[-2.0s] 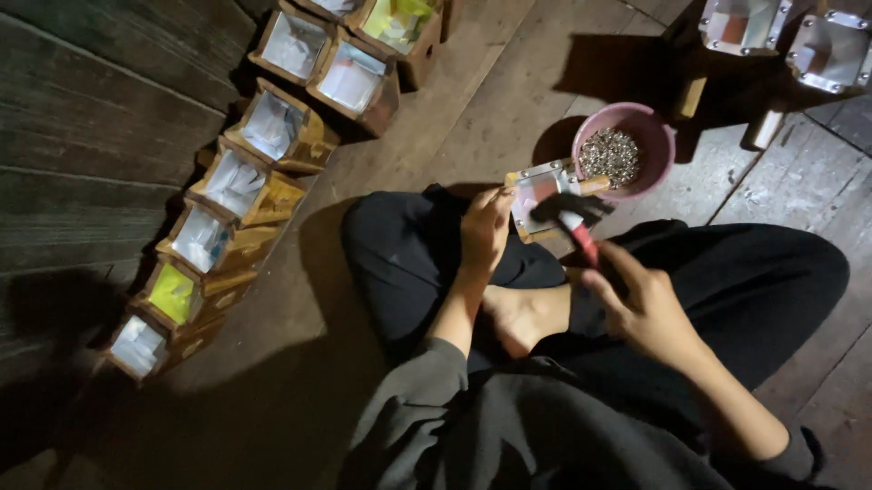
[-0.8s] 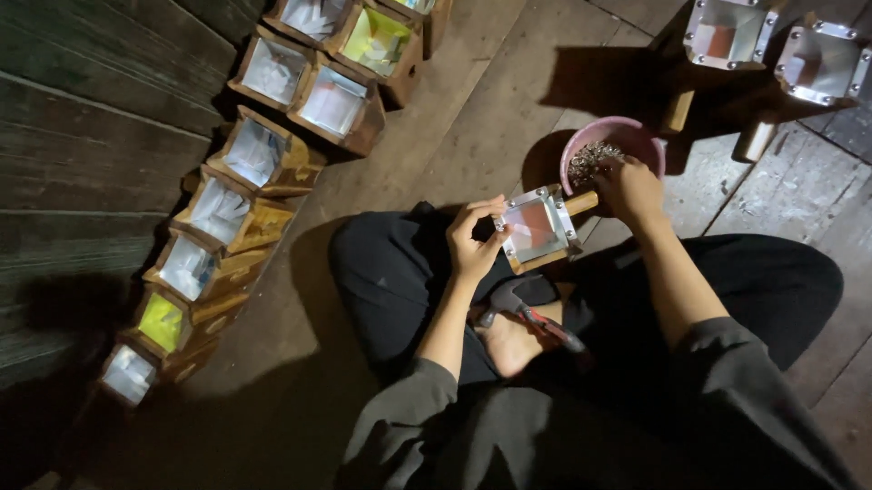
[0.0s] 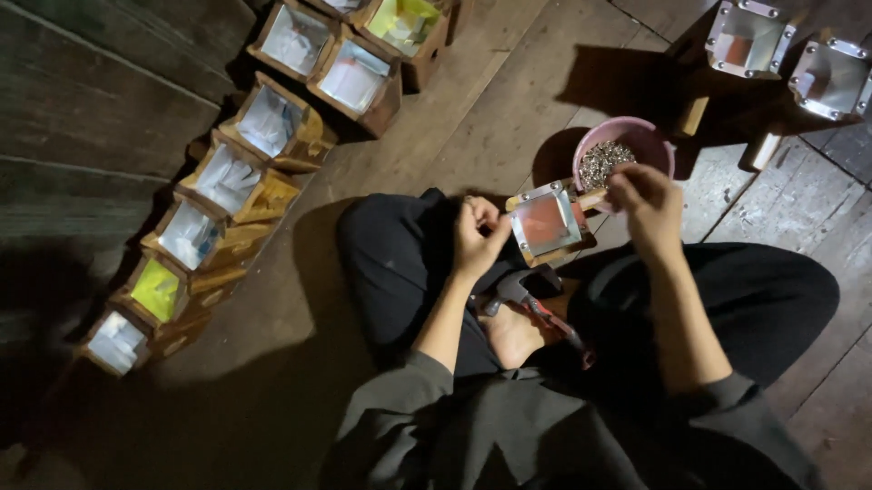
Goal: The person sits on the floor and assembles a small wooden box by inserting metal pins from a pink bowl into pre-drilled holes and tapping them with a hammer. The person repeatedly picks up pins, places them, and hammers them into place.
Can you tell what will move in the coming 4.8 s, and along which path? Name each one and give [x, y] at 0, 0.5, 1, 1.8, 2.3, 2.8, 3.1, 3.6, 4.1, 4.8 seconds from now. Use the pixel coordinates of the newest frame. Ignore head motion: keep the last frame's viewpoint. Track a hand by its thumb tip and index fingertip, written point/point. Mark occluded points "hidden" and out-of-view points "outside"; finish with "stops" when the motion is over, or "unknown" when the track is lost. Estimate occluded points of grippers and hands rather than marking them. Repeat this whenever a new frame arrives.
claw hammer with red and black handle: [537, 309] [537, 309] [537, 309] [537, 320] [612, 252] [617, 256] [592, 242] [588, 259] [555, 321] [533, 322]
left hand: [505, 216]/[487, 223] [514, 225]/[496, 211] [515, 226]/[498, 211] [522, 224]/[496, 211] [521, 224]/[498, 210] [541, 273]/[493, 218] [550, 262]/[500, 215] [549, 268]/[498, 216] [532, 239]/[493, 208] [519, 213]/[489, 210]
right hand: [611, 179]/[613, 170] [510, 212]/[513, 215] [504, 212]/[509, 216] [527, 353]/[528, 331] [582, 284]/[593, 253] [583, 278]/[600, 275] [567, 273]/[573, 260] [570, 295]/[573, 269] [559, 359]/[546, 347] [565, 231]/[565, 213]

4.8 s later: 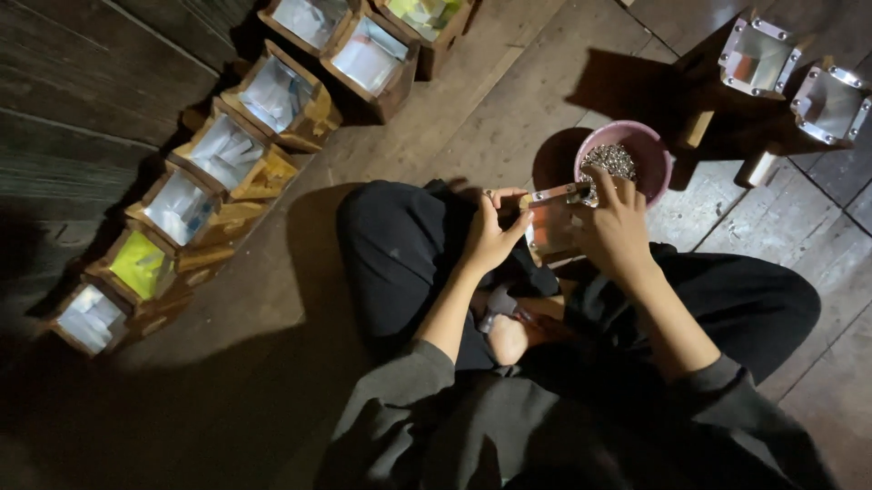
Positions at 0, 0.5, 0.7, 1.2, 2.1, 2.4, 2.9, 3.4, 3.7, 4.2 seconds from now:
small wooden box with metal-trimmed opening and peg: [557, 223] [556, 225] [567, 242] [564, 222] [565, 220] [564, 220] [561, 219] [548, 218] stops
left hand: [530, 212]/[499, 207] [530, 213]/[502, 208] [535, 232]/[503, 226] [545, 244]/[513, 244] [556, 260]/[551, 259] [555, 260]/[543, 262] [555, 255]/[546, 258] [581, 252]/[569, 245] [558, 217]/[554, 231] [592, 206]/[593, 203]
right hand: [571, 233]/[573, 215] [572, 216]/[575, 211] [610, 228]/[610, 227] [597, 255]/[594, 254] [591, 254]/[588, 253] [578, 257]/[588, 243] [570, 251]/[585, 249] [575, 234]/[578, 215] stops

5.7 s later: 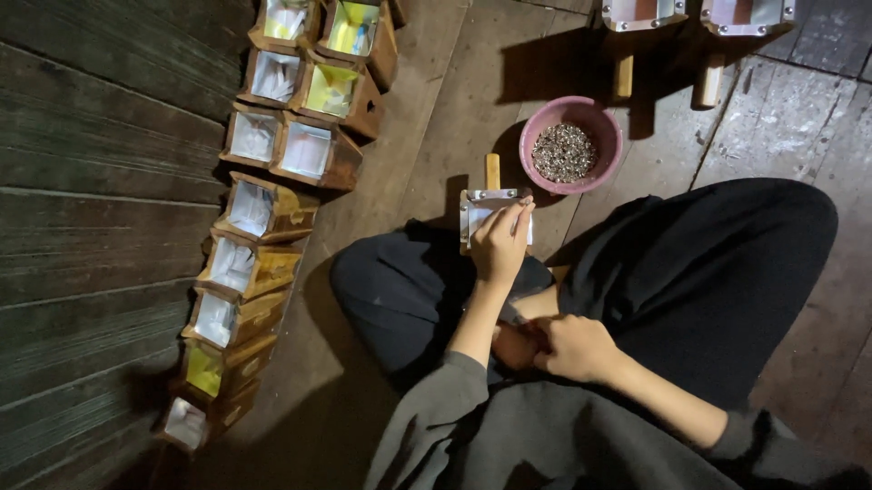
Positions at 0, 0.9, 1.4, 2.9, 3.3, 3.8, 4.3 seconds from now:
claw hammer with red and black handle: [529, 327] [580, 206] [606, 219] [530, 317] stops
left hand: [533, 204]/[531, 199] [532, 203]/[525, 205] [531, 209]/[527, 203] [522, 217]/[506, 194] stops
right hand: [530, 354]/[558, 352] [590, 261]/[586, 213] [604, 268]/[608, 232] [568, 154]/[558, 153] [591, 156]/[593, 152] [585, 152]/[586, 151] [559, 179]/[566, 185]

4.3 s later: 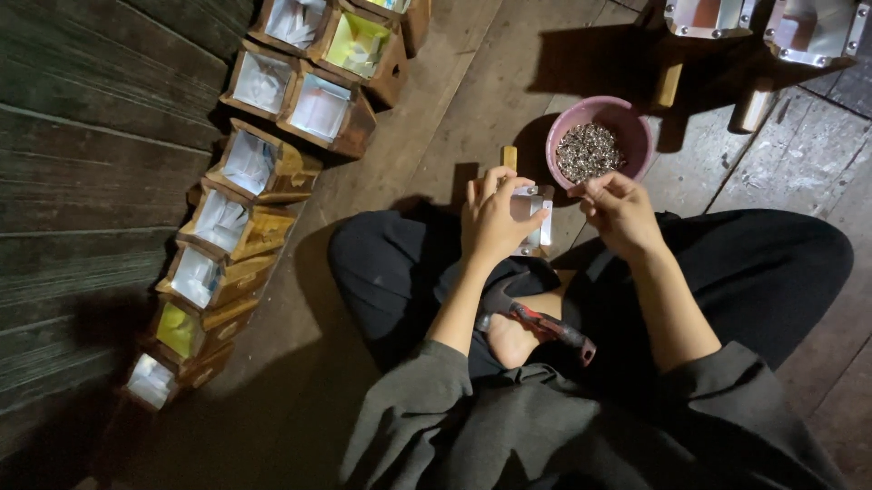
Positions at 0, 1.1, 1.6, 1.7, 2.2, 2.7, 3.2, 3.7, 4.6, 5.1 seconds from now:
claw hammer with red and black handle: [534, 320] [534, 320] [523, 327] [521, 334] [652, 237] [644, 230] [604, 265] [534, 343] [505, 330] [505, 330]
small wooden box with metal-trimmed opening and peg: [519, 218] [514, 217] [518, 218] [519, 217] [519, 216] [520, 218] [519, 219] [527, 216] [540, 217] [540, 219]
small metal pin: [568, 192] [539, 202] hidden hidden hidden hidden hidden hidden hidden hidden
left hand: [545, 217]/[528, 189] [538, 216]/[525, 189] [545, 217]/[526, 188] [547, 221]/[528, 188] [541, 220]/[526, 187] [544, 224]/[526, 191] [544, 224]/[526, 189] [501, 212]/[508, 174] [502, 198]/[511, 180] [501, 205]/[504, 193]
right hand: [586, 181]/[592, 189] [539, 197]/[547, 208] [534, 357]/[535, 319] [521, 354]/[520, 337] [651, 281]/[664, 236] [638, 259]/[657, 220] [607, 300]/[614, 264] [563, 365]/[543, 344] [551, 270]/[562, 253] [542, 269]/[555, 265]

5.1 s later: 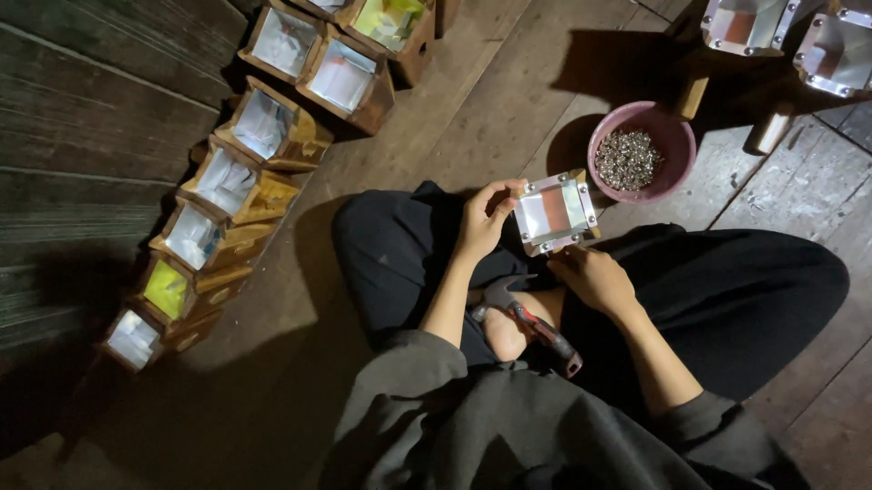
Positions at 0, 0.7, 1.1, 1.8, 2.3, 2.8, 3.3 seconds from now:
claw hammer with red and black handle: [527, 320] [527, 320] [527, 320] [511, 313] [529, 317] [543, 233] [544, 230]
left hand: [519, 195]/[523, 183] [581, 292]/[590, 283] [516, 210]/[519, 212] [514, 198]/[512, 193] [517, 198]/[513, 195] [518, 203]/[517, 203] [518, 206]/[520, 203]
right hand: [548, 265]/[561, 262] [585, 282]/[583, 288] [541, 310]/[559, 290] [523, 341]/[529, 324] [565, 364]/[539, 336] [573, 283]/[572, 233] [564, 271]/[574, 231]

